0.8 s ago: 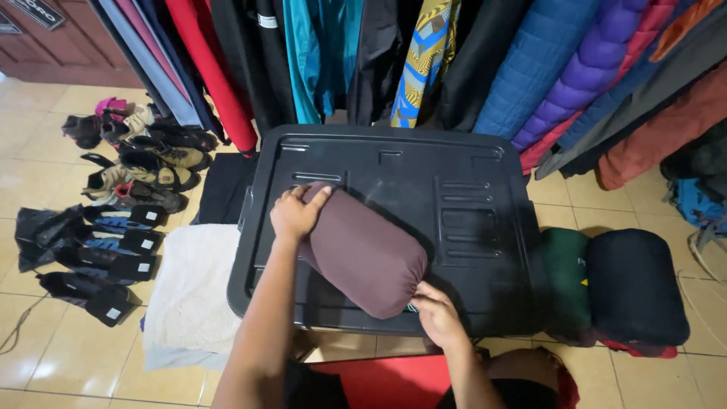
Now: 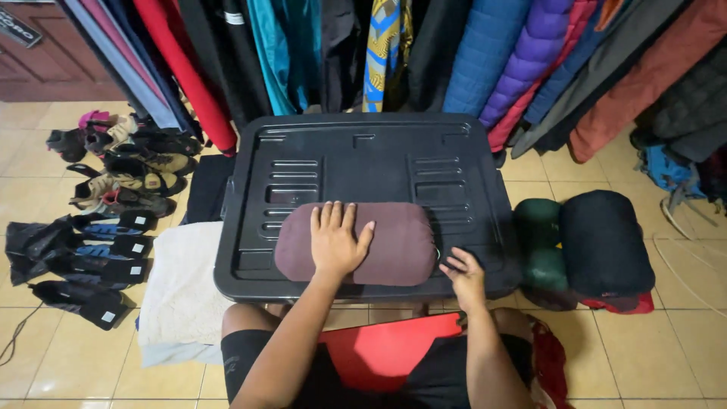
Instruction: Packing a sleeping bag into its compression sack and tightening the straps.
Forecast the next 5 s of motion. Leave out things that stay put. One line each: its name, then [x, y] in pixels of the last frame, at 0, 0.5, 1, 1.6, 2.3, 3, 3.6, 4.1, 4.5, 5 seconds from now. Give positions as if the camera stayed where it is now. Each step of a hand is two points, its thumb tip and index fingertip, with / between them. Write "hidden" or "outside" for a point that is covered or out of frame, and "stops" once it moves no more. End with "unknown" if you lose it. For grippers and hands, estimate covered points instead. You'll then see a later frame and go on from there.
left hand: [374, 225]/[354, 204] [372, 225]/[353, 204] [369, 230]/[348, 208] [373, 229]/[351, 207] [373, 229]/[351, 206] [373, 228]/[350, 206] [371, 227]/[349, 206] [371, 225]/[350, 204] [372, 225]/[350, 204] [239, 218]/[241, 201]
right hand: [444, 264]/[450, 246] [432, 270]/[425, 249] [437, 245]/[435, 239] [435, 240]/[432, 232] [423, 237]/[428, 233] [427, 238]/[434, 228] [442, 256]/[431, 235] [428, 240]/[415, 232] [427, 243]/[427, 225] [508, 208]/[486, 204]

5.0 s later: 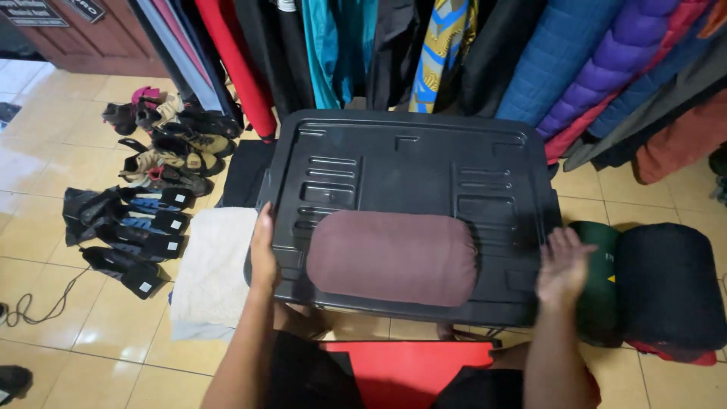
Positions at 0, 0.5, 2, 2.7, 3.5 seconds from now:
maroon packed sleeping bag sack: [392, 258] [398, 269] [411, 266] [428, 262] [670, 268]
left hand: [275, 224]/[278, 206] [308, 235]/[328, 241] [331, 225]/[351, 227] [348, 241]/[364, 230] [654, 310]/[610, 247]
right hand: [566, 243]/[539, 234] [492, 254]/[468, 252] [494, 243]/[468, 243] [505, 262]/[489, 255] [677, 340]/[715, 321]

